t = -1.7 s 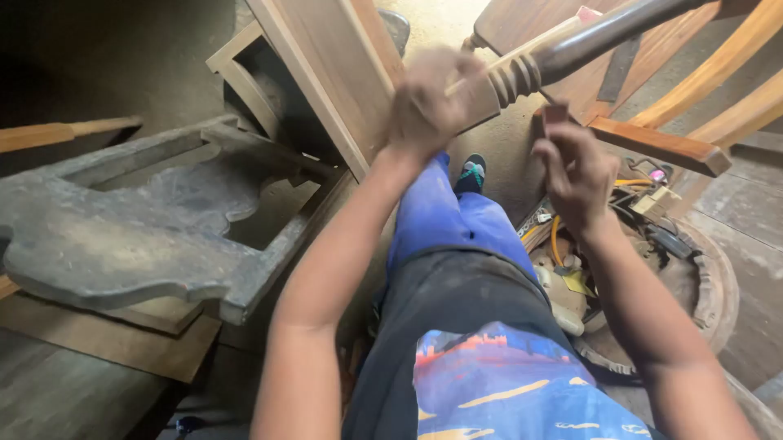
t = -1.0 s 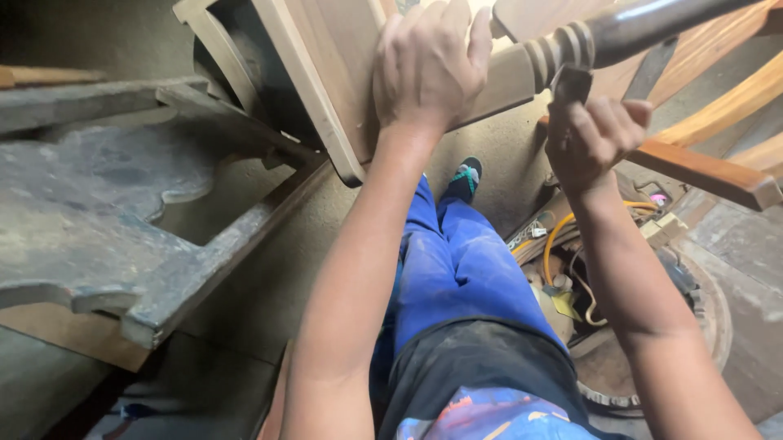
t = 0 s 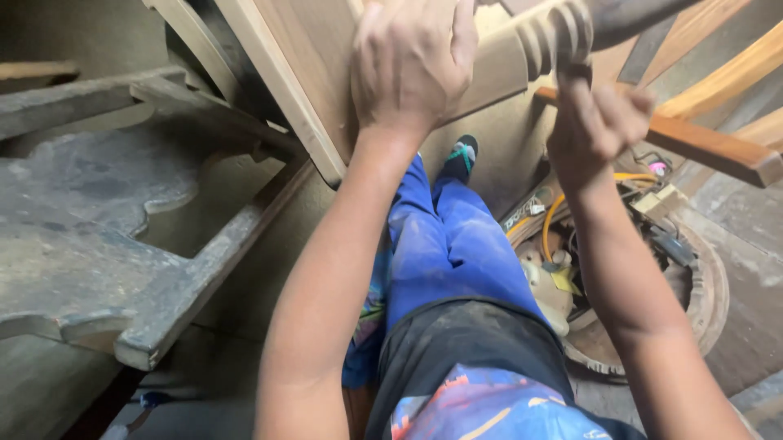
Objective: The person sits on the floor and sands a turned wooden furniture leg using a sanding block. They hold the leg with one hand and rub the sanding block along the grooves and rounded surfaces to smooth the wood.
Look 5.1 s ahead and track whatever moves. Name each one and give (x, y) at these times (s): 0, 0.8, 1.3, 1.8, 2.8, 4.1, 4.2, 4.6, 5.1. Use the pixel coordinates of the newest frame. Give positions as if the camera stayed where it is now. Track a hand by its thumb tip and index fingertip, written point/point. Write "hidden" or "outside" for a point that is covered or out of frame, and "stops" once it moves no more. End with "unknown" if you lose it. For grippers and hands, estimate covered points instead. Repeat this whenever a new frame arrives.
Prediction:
small reddish-brown folded sandpaper: (575, 73) (571, 74) (569, 49) (558, 49) (569, 69) (589, 36) (582, 58) (583, 60) (571, 10)
right hand: (598, 83)/(568, 61) (568, 72)/(553, 66) (586, 59)/(575, 53) (576, 60)/(561, 57) (594, 92)/(562, 73) (577, 78)/(578, 35) (564, 100)/(572, 58) (573, 97)/(569, 66) (573, 47)/(550, 11)

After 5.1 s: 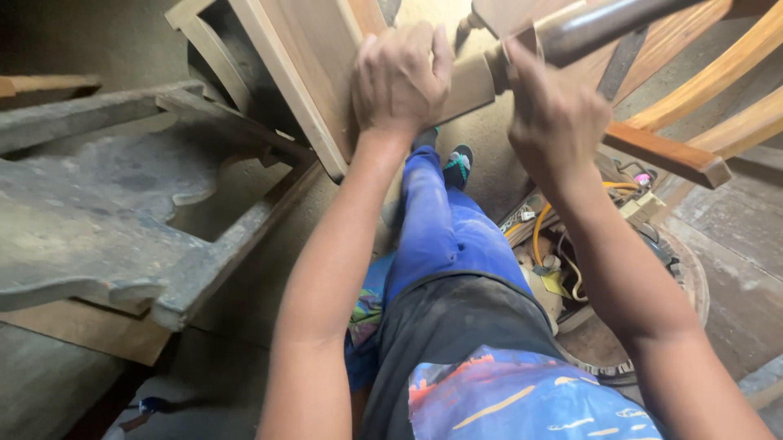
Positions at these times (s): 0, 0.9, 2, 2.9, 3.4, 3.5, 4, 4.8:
small reddish-brown folded sandpaper: (524, 43) (520, 4) (529, 31) (533, 27) (552, 103) (527, 56) (522, 21) (534, 84)
left hand: (440, 33)/(425, 58) (455, 8)/(435, 38) outside/(439, 24) (464, 4)/(443, 40) (458, 4)/(440, 39) (458, 6)/(437, 41) (453, 9)/(436, 41) (438, 17)/(425, 47)
right hand: (527, 71)/(508, 43) (513, 29)/(502, 11) (526, 76)/(506, 38) (521, 66)/(520, 24) (541, 134)/(543, 105) (529, 84)/(517, 50) (530, 47)/(505, 14) (543, 101)/(525, 74)

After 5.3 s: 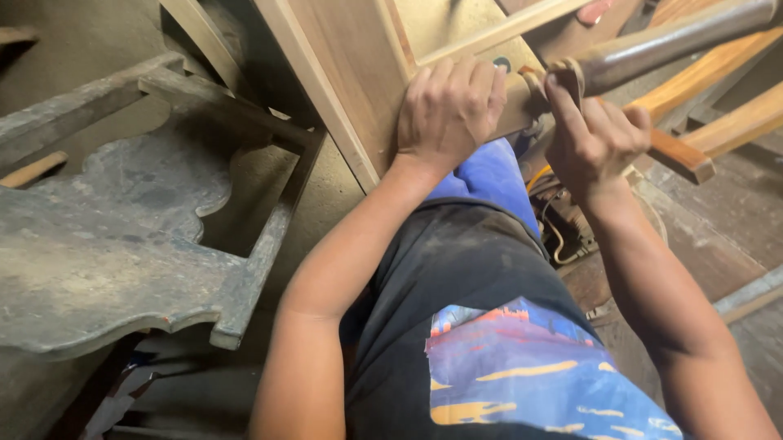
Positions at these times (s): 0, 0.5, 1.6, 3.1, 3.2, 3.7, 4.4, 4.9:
small reddish-brown folded sandpaper: (566, 83) (574, 96) (587, 139) (585, 93) (597, 125) (582, 85) (614, 123) (585, 67)
left hand: (500, 72)/(482, 93) (506, 74)/(484, 94) (539, 57)/(517, 74) (538, 53)/(514, 76) (535, 54)/(513, 76) (533, 58)/(508, 85) (527, 65)/(500, 90) (523, 74)/(498, 91)
right hand: (572, 98)/(549, 78) (579, 126)/(560, 90) (561, 167)/(574, 144) (578, 127)/(575, 97) (597, 158)/(590, 133) (579, 117)/(573, 78) (605, 157)/(600, 119) (576, 102)/(569, 64)

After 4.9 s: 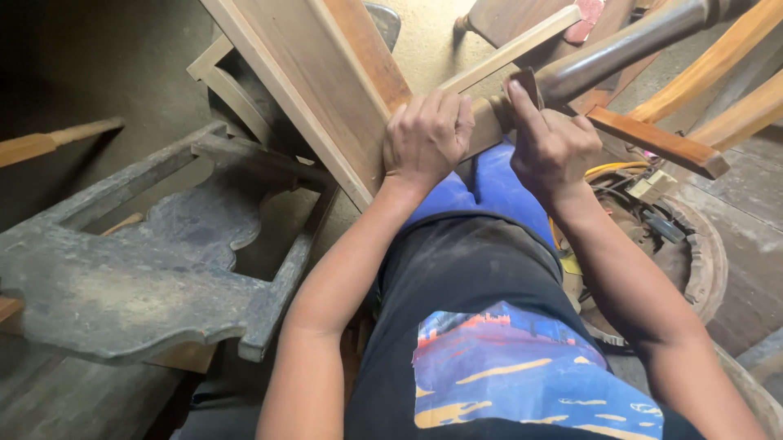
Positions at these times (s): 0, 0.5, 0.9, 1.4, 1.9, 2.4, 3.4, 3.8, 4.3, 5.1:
small reddish-brown folded sandpaper: (525, 86) (533, 123) (533, 119) (533, 111) (558, 180) (581, 187) (545, 137) (565, 111) (548, 105) (533, 141)
left hand: (468, 99)/(453, 117) (468, 108)/(452, 125) (469, 116)/(459, 133) (474, 112)/(458, 127) (554, 187)/(542, 165) (567, 187)/(566, 178) (500, 69)/(488, 95) (496, 71)/(480, 101) (495, 69)/(480, 102) (496, 77)/(478, 101)
right hand: (525, 115)/(509, 86) (532, 141)/(517, 124) (529, 142)/(519, 120) (533, 140)/(518, 113) (556, 203)/(567, 171) (577, 202)/(560, 182) (539, 128)/(545, 139) (555, 94)/(563, 119) (536, 91)/(546, 103) (530, 134)/(533, 137)

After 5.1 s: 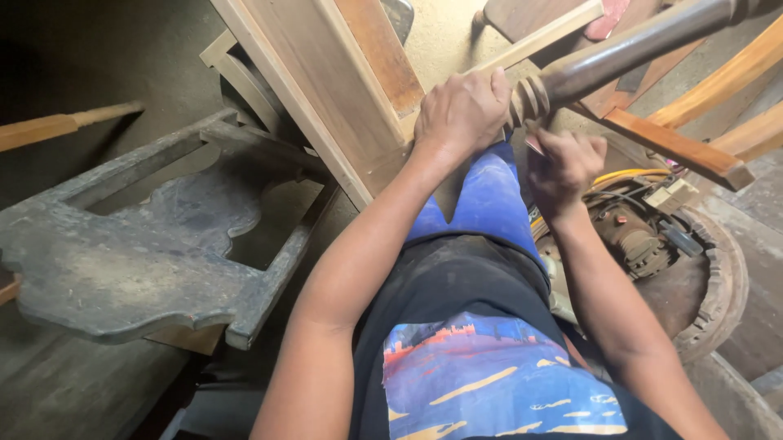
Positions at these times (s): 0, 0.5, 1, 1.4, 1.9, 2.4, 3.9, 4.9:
small reddish-brown folded sandpaper: (535, 142) (523, 59) (549, 124) (531, 80) (536, 98) (532, 82) (627, 99) (551, 83)
left hand: (497, 72)/(480, 97) (493, 69)/(483, 91) (489, 72)/(484, 101) (493, 74)/(481, 97) (491, 74)/(482, 103) (490, 74)/(478, 100) (545, 92)/(510, 112) (510, 69)/(493, 99)
right hand: (532, 134)/(536, 137) (527, 64)/(546, 94) (545, 126)/(556, 145) (519, 68)/(551, 103) (527, 87)/(558, 125) (531, 75)/(546, 100) (657, 52)/(676, 70) (551, 82)/(561, 105)

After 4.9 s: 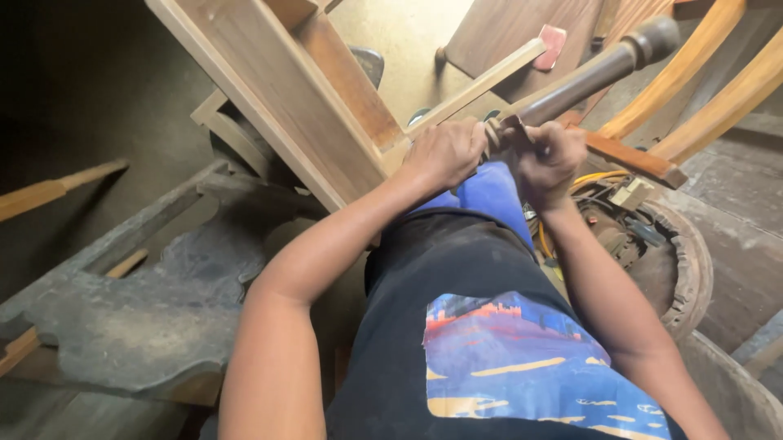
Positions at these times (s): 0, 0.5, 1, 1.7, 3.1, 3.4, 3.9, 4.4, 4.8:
small reddish-brown folded sandpaper: (516, 130) (627, 63) (540, 161) (524, 144) (521, 131) (512, 129) (507, 128) (504, 117) (528, 133)
left hand: (482, 124)/(471, 146) (480, 126)/(466, 144) (478, 126)/(467, 144) (481, 125)/(469, 146) (479, 131)/(465, 148) (477, 140)/(466, 144) (480, 178)/(469, 123) (480, 172)/(448, 144) (479, 173)/(453, 140)
right hand: (516, 129)/(526, 146) (624, 51)/(628, 78) (531, 153)/(542, 161) (511, 138)/(525, 147) (506, 125)/(530, 136) (508, 119)/(527, 136) (497, 117)/(521, 146) (494, 106)/(527, 133) (516, 124)/(537, 144)

